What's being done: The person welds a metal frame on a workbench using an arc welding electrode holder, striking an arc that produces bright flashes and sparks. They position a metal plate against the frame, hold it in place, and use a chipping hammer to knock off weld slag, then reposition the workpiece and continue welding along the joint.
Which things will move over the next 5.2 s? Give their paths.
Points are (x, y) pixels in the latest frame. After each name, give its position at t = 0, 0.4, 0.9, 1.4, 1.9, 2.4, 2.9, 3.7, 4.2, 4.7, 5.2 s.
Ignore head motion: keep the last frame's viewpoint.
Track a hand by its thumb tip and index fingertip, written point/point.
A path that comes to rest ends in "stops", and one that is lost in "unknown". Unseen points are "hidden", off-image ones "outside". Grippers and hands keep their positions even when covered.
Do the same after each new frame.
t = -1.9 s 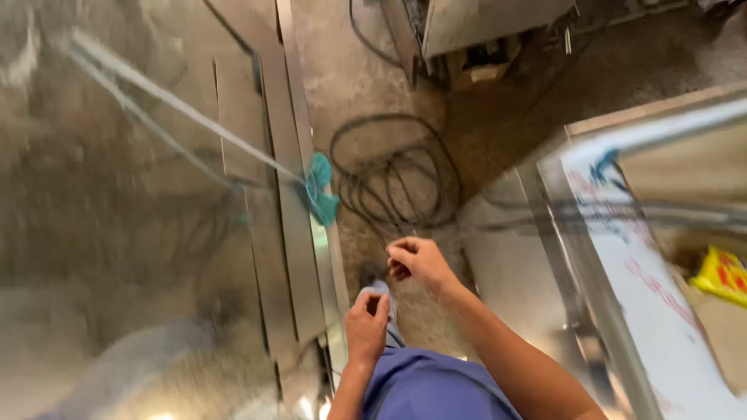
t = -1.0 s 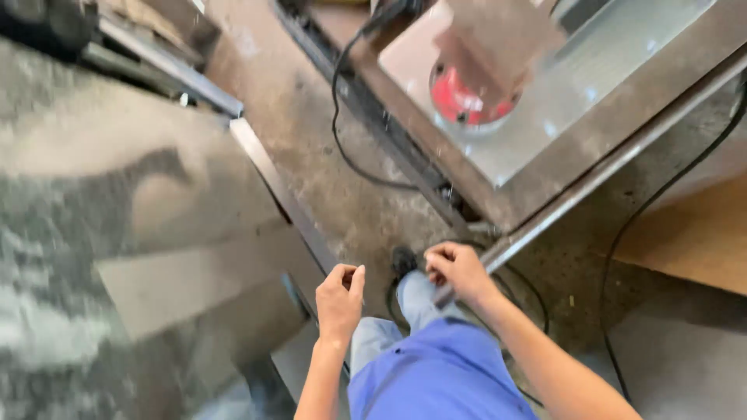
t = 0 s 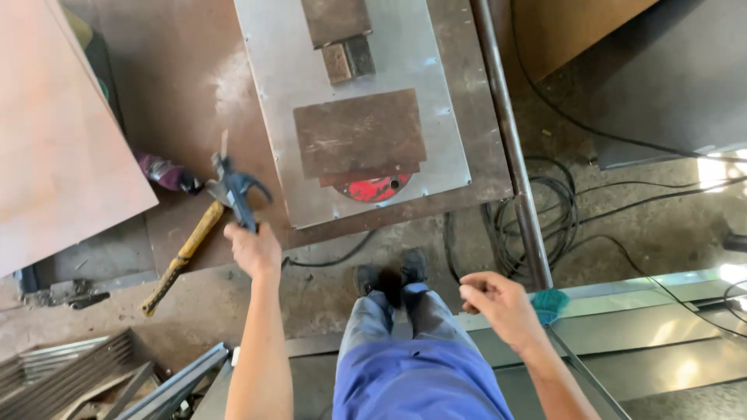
black welding electrode holder with rod: (236, 196) (312, 257) (411, 289) (524, 278) (482, 266) (437, 264) (436, 257) (435, 250) (433, 245) (429, 251) (427, 251)
left hand: (260, 222)/(242, 227) (325, 289)/(302, 289) (316, 304)/(306, 292) (252, 243)/(240, 241) (380, 254)/(372, 245) (399, 260)/(403, 242) (402, 250)/(408, 246) (405, 248)/(413, 241) (403, 245)/(411, 238) (399, 248)/(406, 242) (397, 249)/(405, 242)
right hand: (466, 291)/(463, 283) (359, 303)/(362, 291) (397, 302)/(396, 290) (493, 289)/(518, 286) (471, 279)/(465, 281) (426, 273)/(418, 274) (427, 262)/(420, 259) (427, 252)/(421, 253) (427, 249)/(420, 250) (422, 252)/(418, 258) (419, 254)/(415, 258)

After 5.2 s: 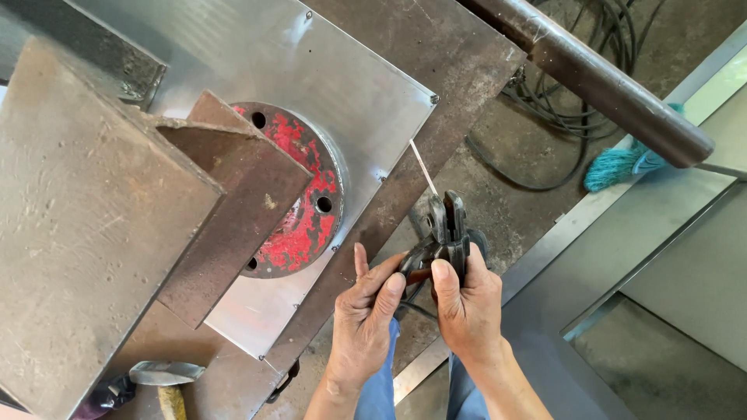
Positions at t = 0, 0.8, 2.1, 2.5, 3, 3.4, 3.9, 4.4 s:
black welding electrode holder with rod: (447, 247) (446, 250) (444, 247) (448, 258) (420, 298) (406, 293) (402, 301) (400, 299)
left hand: (401, 281)/(407, 256) (399, 280)/(407, 256) (399, 281)/(408, 256) (397, 286)/(408, 260) (369, 330)/(379, 299) (360, 323)/(373, 297) (355, 327)/(370, 304) (356, 325)/(371, 302)
right hand: (439, 261)/(440, 264) (439, 263)/(437, 266) (437, 261)/(432, 261) (442, 270)/(438, 273) (413, 314)/(410, 307) (400, 315)/(395, 307) (395, 318)/(388, 313) (394, 316)/(389, 316)

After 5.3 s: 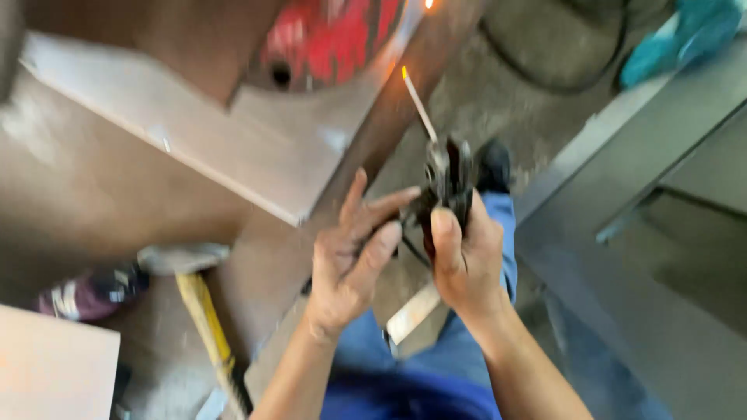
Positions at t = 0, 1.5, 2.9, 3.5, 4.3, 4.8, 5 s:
black welding electrode holder with rod: (448, 198) (424, 218) (377, 271) (335, 327) outside outside outside
yellow-handled chipping hammer: (207, 321) (207, 321) (207, 321) (207, 321) (278, 344) (345, 273) (354, 267)
left hand: (393, 228)/(410, 200) (372, 247)/(384, 224) (332, 308)/(345, 286) (334, 369)/(322, 356) outside outside outside
right hand: (439, 212)/(438, 208) (421, 234)/(412, 214) (371, 284)/(373, 276) (339, 348)/(348, 332) (240, 332)/(266, 327) (344, 280)/(365, 270) (345, 272)/(369, 272)

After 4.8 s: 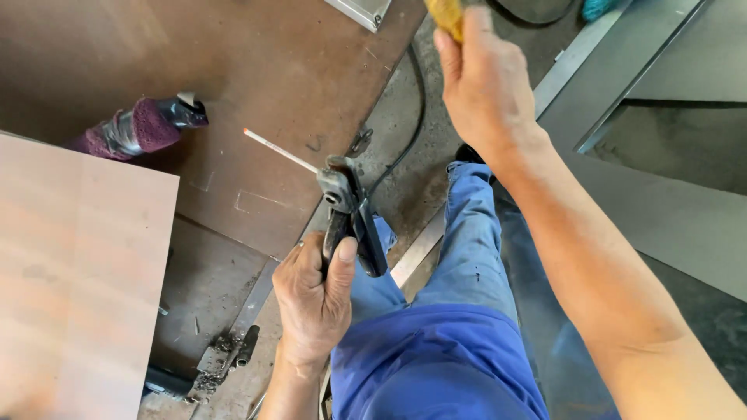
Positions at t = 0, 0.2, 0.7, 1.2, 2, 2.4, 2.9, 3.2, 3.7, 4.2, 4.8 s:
black welding electrode holder with rod: (351, 219) (358, 208) (385, 175) (469, 114) outside outside outside outside hidden hidden hidden
yellow-handled chipping hammer: (449, 21) (450, 30) (454, 40) outside outside outside outside outside stops
left hand: (354, 243)/(335, 267) (360, 232)/(341, 252) (393, 200)/(369, 225) (481, 132)/(453, 162) outside/(585, 36) outside outside outside outside outside outside
right hand: (448, 30)/(470, 11) (440, 37)/(461, 39) (444, 55)/(469, 58) outside outside outside outside outside unknown

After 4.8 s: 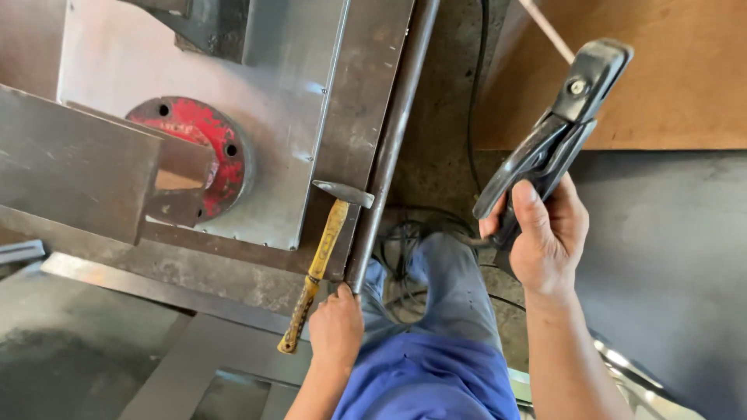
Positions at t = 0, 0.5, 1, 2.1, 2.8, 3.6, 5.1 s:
black welding electrode holder with rod: (554, 142) (453, 10) outside outside outside (414, 13) (465, 57)
left hand: (359, 295)/(345, 297) (400, 70)/(398, 62) (398, 35)/(399, 32) (393, 25)/(397, 19) (395, 26)/(397, 22) (393, 53)/(400, 54) (351, 193)/(320, 182)
right hand: (527, 190)/(513, 181) (446, 45)/(452, 43) (418, 32)/(427, 20) (414, 15)/(423, 11) (415, 19)/(423, 14) (415, 44)/(423, 37) (448, 83)/(451, 83)

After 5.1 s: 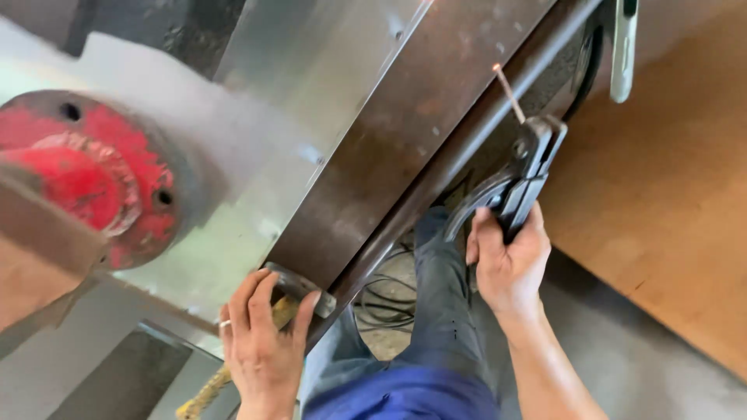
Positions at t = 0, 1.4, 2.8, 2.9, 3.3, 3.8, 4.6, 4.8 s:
black welding electrode holder with rod: (522, 184) (565, 198) (413, 176) (414, 174) (414, 163) (408, 160) stops
yellow-handled chipping hammer: (257, 338) (304, 71) (216, 198) (221, 191) stops
left hand: (309, 288)/(271, 269) outside (266, 151)/(261, 100) (269, 165)/(265, 112) (356, 207)/(353, 193) (352, 206)/(352, 194) (345, 210)/(350, 201) (349, 206)/(350, 199)
right hand: (484, 205)/(489, 206) (526, 221)/(526, 227) (387, 207)/(400, 219) (388, 204)/(401, 215) (391, 195)/(403, 195) stops

